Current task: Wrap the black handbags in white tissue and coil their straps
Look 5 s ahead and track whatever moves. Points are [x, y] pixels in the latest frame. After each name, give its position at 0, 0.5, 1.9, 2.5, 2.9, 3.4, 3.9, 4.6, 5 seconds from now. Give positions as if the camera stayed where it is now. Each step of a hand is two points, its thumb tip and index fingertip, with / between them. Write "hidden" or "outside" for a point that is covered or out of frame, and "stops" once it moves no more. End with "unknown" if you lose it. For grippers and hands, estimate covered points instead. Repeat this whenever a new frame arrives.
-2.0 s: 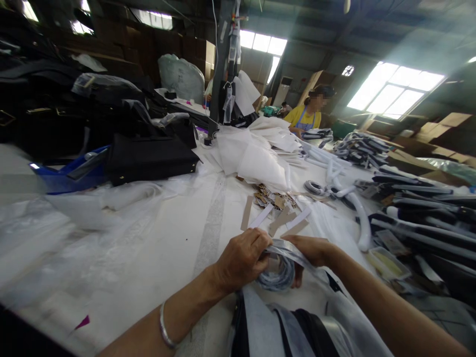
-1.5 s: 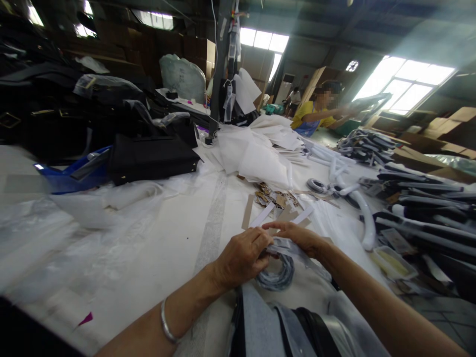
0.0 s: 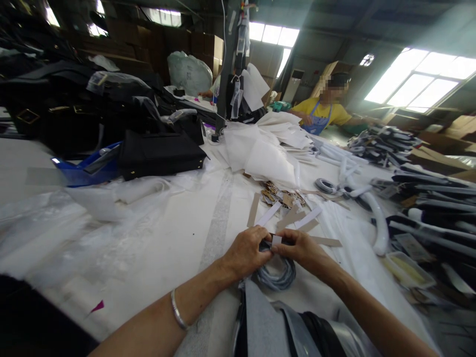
white paper strip: [276, 242] [277, 244] [279, 250] [279, 255] [274, 252] [272, 247] [270, 243] [270, 244] [274, 242]
left hand: [271, 252]/[272, 246] [273, 237]/[271, 244] [276, 260]/[276, 248] [275, 263]/[276, 251] [273, 250]/[271, 247] [270, 249]/[268, 242] [271, 248]/[268, 237] [267, 249]/[267, 238] [266, 248]/[266, 234]
right hand: [272, 248]/[271, 244] [274, 247]/[272, 242] [281, 244]/[278, 246] [282, 248]/[277, 248] [281, 246]/[274, 248] [273, 238]/[275, 248] [275, 243]/[270, 247] [276, 245]/[273, 245] [271, 253]/[263, 241]

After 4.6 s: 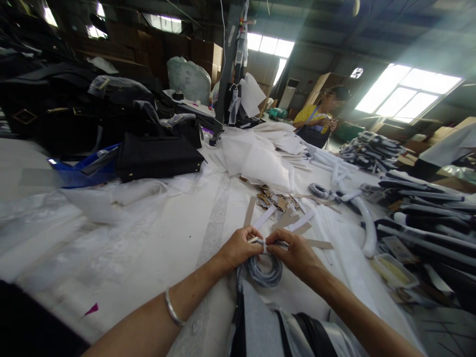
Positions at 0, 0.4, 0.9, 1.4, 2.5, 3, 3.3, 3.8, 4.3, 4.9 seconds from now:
coiled plastic-wrapped strap: [265, 266] [266, 265] [265, 265] [266, 267] [270, 267] [267, 263] [266, 261] [278, 266] [282, 269] [278, 273]
white paper strip: [265, 246] [268, 244] [269, 244] [269, 246] [271, 247] [269, 244] [270, 245] [279, 249] [281, 250] [277, 250]
left hand: [262, 251]/[262, 240] [261, 249]/[261, 236] [261, 249]/[260, 237] [268, 252]/[263, 241] [267, 250]/[262, 239] [266, 248]/[261, 239] [268, 246]/[261, 238] [277, 249]/[269, 243] [277, 255]/[273, 244] [276, 254]/[272, 246]
right hand: [271, 247]/[268, 247] [266, 255]/[258, 243] [264, 256]/[257, 242] [267, 252]/[262, 245] [297, 248]/[302, 257] [297, 252]/[304, 256] [297, 251]/[303, 255] [294, 246]/[299, 251] [285, 258]/[280, 239] [282, 258]/[276, 253]

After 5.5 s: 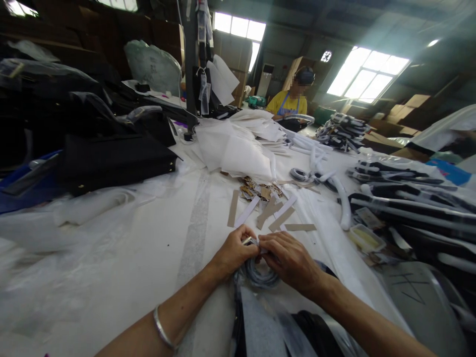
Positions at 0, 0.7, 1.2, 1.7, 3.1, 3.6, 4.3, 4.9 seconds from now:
coiled plastic-wrapped strap: [262, 270] [267, 261] [266, 262] [268, 262] [256, 275] [259, 270] [261, 281] [266, 272]
white paper strip: [260, 246] [266, 244] [264, 244] [266, 246] [264, 252] [266, 253] [264, 252] [263, 252]
piece of clear tape: hidden hidden outside outside [267, 255] [268, 254] hidden hidden
left hand: [259, 251]/[255, 240] [267, 247]/[255, 237] [261, 245]/[252, 233] [265, 247]/[254, 236] [261, 258]/[258, 247] [260, 262]/[260, 249] [262, 257]/[257, 243] [266, 253]/[257, 237]
right hand: [266, 251]/[260, 250] outside/[475, 291] outside outside [266, 253]/[270, 266] [263, 258]/[271, 273] [265, 250]/[261, 230] [313, 258]/[309, 220]

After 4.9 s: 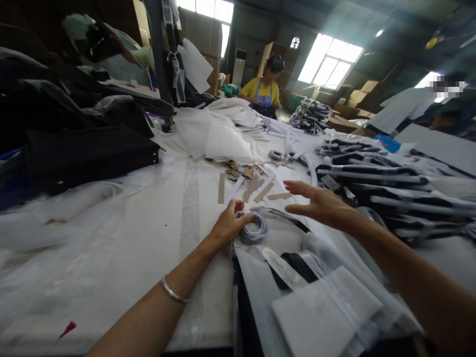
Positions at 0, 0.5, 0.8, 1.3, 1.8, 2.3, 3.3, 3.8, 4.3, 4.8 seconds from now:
coiled plastic-wrapped strap: [253, 227] [250, 205] stops
tissue-wrapped black handbag: [309, 293] [309, 293] [309, 293] [309, 293] [301, 308] [298, 265] [293, 265] stops
white paper strip: [249, 214] [251, 198] stops
clear plastic band: [283, 268] [283, 268] [283, 268] [283, 268] [283, 268] outside outside [267, 242] [265, 268] [264, 271]
left hand: [252, 215]/[244, 206] [235, 198]/[233, 199] [232, 197]/[230, 197] [249, 244]/[250, 239] outside [268, 331]/[269, 317] [260, 297]/[274, 286] [261, 301]/[274, 287] [259, 298]/[265, 280] [258, 295]/[268, 284]

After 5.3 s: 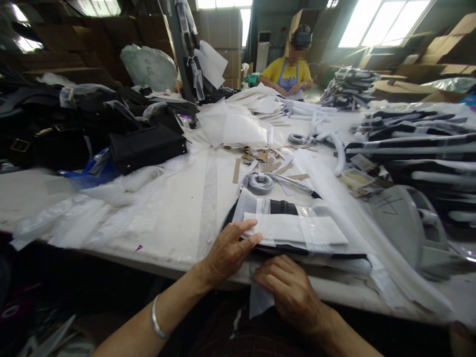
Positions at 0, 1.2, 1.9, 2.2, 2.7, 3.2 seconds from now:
clear plastic band: [262, 268] [261, 227] [263, 226] [263, 220] [264, 226] [265, 220]
left hand: [253, 244]/[262, 238] [264, 247]/[261, 247] [255, 235]/[257, 241] [267, 251]/[270, 239] [270, 263]/[273, 240] [269, 259]/[277, 239]
right hand: [267, 282]/[255, 286] [265, 234]/[270, 246] [262, 230]/[267, 237] [265, 229]/[266, 234] [264, 224]/[266, 228] [457, 206]/[455, 209]

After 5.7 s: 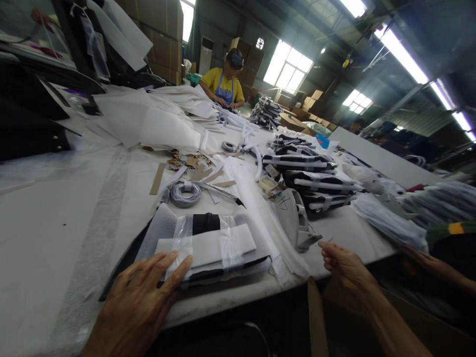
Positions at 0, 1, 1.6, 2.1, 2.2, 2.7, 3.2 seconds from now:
piece of clear tape: hidden hidden hidden [310, 225] [315, 229] [322, 243] [272, 239]

